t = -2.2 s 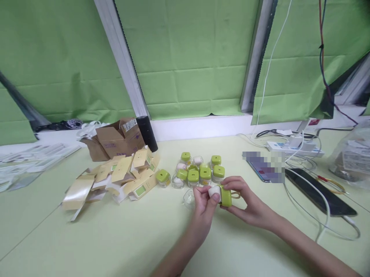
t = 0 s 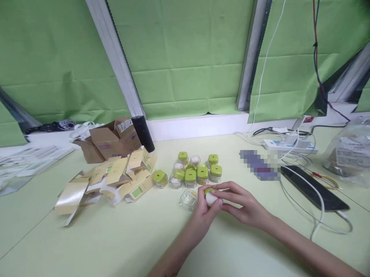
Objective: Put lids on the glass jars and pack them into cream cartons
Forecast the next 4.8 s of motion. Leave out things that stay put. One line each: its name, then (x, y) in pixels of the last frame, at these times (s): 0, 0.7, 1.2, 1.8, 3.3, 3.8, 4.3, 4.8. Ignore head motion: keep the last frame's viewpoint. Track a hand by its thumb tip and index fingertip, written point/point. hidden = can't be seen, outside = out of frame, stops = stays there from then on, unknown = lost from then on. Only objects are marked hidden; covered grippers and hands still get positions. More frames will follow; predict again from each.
green lid with yellow loop: (209, 192) (211, 197) (209, 196) (208, 195) (213, 206) (214, 207) (212, 201) (211, 204)
white egg-shaped insert: (211, 199) (214, 204) (212, 203) (212, 202) (221, 211) (221, 208) (220, 205) (219, 208)
left hand: (219, 200)/(213, 188) (222, 207)/(214, 193) (223, 205)/(212, 195) (225, 205)/(211, 193) (222, 219)/(220, 199) (222, 223)/(223, 202) (229, 213)/(226, 191) (229, 213)/(224, 197)
right hand: (222, 205)/(211, 194) (224, 206)/(215, 194) (220, 210)/(213, 196) (221, 208)/(212, 194) (223, 221)/(211, 210) (226, 222)/(212, 216) (221, 212)/(214, 200) (223, 214)/(212, 201)

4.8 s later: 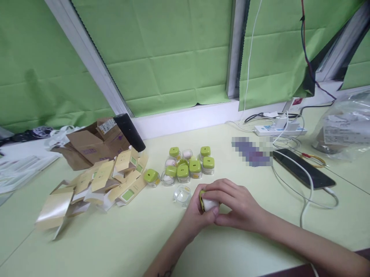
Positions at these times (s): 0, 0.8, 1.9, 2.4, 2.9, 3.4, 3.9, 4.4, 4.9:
green lid with yellow loop: (202, 201) (182, 191) (193, 197) (194, 202) (198, 182) (205, 190) (205, 166) stops
clear glass jar: (182, 196) (184, 203) (194, 211) (195, 213) (196, 194) (196, 201) hidden hidden hidden
cream carton with green label: (129, 192) (129, 192) (129, 192) (125, 189) (152, 185) (182, 181) (204, 209) (205, 205) (207, 209)
left hand: (220, 208)/(215, 191) (186, 201)/(182, 181) (166, 190)/(159, 175) (134, 195)/(134, 187) unknown
right hand: (215, 209)/(202, 198) (201, 203)/(191, 184) (199, 205)/(192, 193) (200, 214)/(195, 200) (200, 190)/(201, 181) (208, 199)/(205, 182) (205, 169)/(208, 171) (202, 176)/(205, 172) (204, 176)/(204, 172)

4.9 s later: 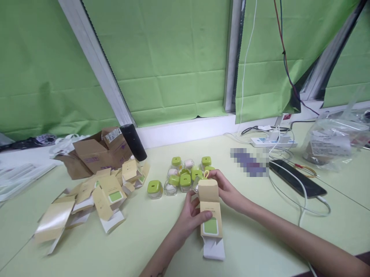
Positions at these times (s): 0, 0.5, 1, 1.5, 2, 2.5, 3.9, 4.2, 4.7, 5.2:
cream carton with green label: (211, 216) (205, 210) (206, 209) (205, 209) (196, 198) (193, 198) (194, 195) (195, 196) (200, 198) (206, 205)
left hand: (210, 211)/(200, 191) (203, 202)/(193, 183) (204, 203)/(194, 184) (204, 201)/(198, 188) (194, 193)/(188, 185) (191, 191)/(186, 182) (195, 196)/(191, 183) (198, 201)/(188, 184) (204, 213)/(195, 188) (210, 219)/(202, 192)
right hand: (208, 183)/(208, 180) (207, 185)/(203, 180) (206, 185)/(201, 182) (204, 185)/(198, 192) (215, 263)/(197, 235) (205, 218)/(199, 215) (207, 213)/(199, 211) (207, 211)/(200, 202) (209, 208)/(203, 190) (212, 201)/(208, 192)

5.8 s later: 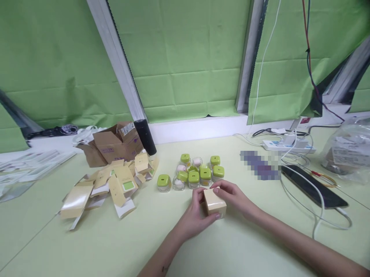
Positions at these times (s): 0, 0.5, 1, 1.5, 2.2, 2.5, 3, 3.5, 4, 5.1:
cream carton with green label: (215, 203) (215, 205) (224, 141) (219, 149) stops
green slotted lid: (164, 180) (164, 180) hidden hidden (207, 200) (215, 198) (214, 198) (213, 198) (216, 193) (214, 207)
clear glass jar: (164, 188) (164, 188) hidden hidden (206, 211) (198, 203) (197, 202) (196, 200) hidden (194, 197)
pale pink egg-shaped insert: hidden hidden hidden hidden hidden (198, 202) (215, 194) (233, 186) (236, 185) (230, 192)
left hand: (218, 215)/(208, 192) (218, 216)/(209, 197) (181, 180)/(171, 172) unknown
right hand: (214, 189)/(211, 191) (214, 193)/(209, 191) (223, 140)/(224, 134) (221, 143)/(219, 140) (214, 206)/(206, 192) (218, 199)/(216, 193) (221, 176)/(215, 179) (225, 173)/(219, 175) (230, 171)/(225, 170) (219, 193)/(215, 191)

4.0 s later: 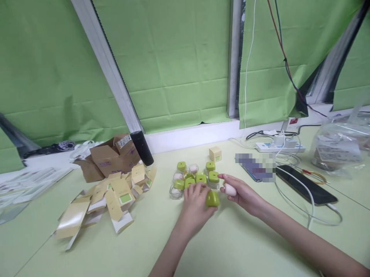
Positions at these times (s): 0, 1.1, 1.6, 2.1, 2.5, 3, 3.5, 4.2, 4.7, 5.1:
green slotted lid: (212, 199) (210, 214) (209, 213) (206, 208) (206, 208) (213, 199) (214, 199) (215, 201) (215, 212) (215, 206)
pale pink egg-shaped insert: (230, 190) (224, 198) hidden hidden hidden hidden hidden (230, 199) (232, 211) (231, 206)
left hand: (217, 207)/(214, 193) (209, 201)/(215, 203) (207, 198)/(214, 197) (203, 195)/(213, 196) (202, 195)/(212, 195) (209, 199)/(212, 197) (210, 199)/(214, 199) (213, 202)/(216, 203) (212, 206)/(212, 211) (207, 200)/(208, 200)
right hand: (223, 176)/(219, 176) (214, 200)/(210, 198) (214, 195)/(209, 193) (217, 197)/(211, 191) (218, 197)/(212, 192) (217, 201)/(215, 200) (217, 199)/(217, 199) (219, 203)/(214, 202) (220, 229)/(210, 201) (218, 220)/(211, 194)

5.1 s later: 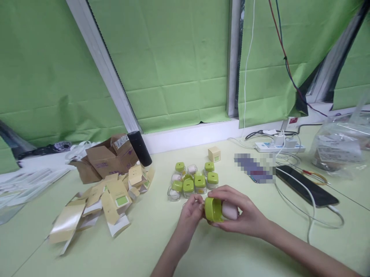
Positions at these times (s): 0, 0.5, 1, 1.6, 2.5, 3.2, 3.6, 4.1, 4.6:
green slotted lid: (213, 210) (206, 194) (211, 205) (209, 204) (207, 202) (202, 203) (204, 204) (205, 205) (214, 185)
pale pink egg-shaped insert: (230, 210) (231, 194) (221, 197) (213, 211) (212, 206) (206, 210) (207, 212) (209, 212) (216, 192)
left hand: (205, 203)/(206, 203) (199, 196)/(208, 196) (203, 197)/(218, 204) (208, 204)/(217, 206) (207, 204)/(215, 201) (217, 210)/(208, 199) (217, 211)/(211, 203) (216, 215)/(211, 201) (199, 211)/(188, 191)
right hand: (216, 225)/(208, 198) (225, 193)/(220, 183) (217, 207)/(214, 190) (212, 215)/(202, 204) (214, 217)/(199, 208) (219, 210)/(207, 197) (220, 213)/(208, 201) (215, 224)/(206, 200) (215, 200)/(213, 182)

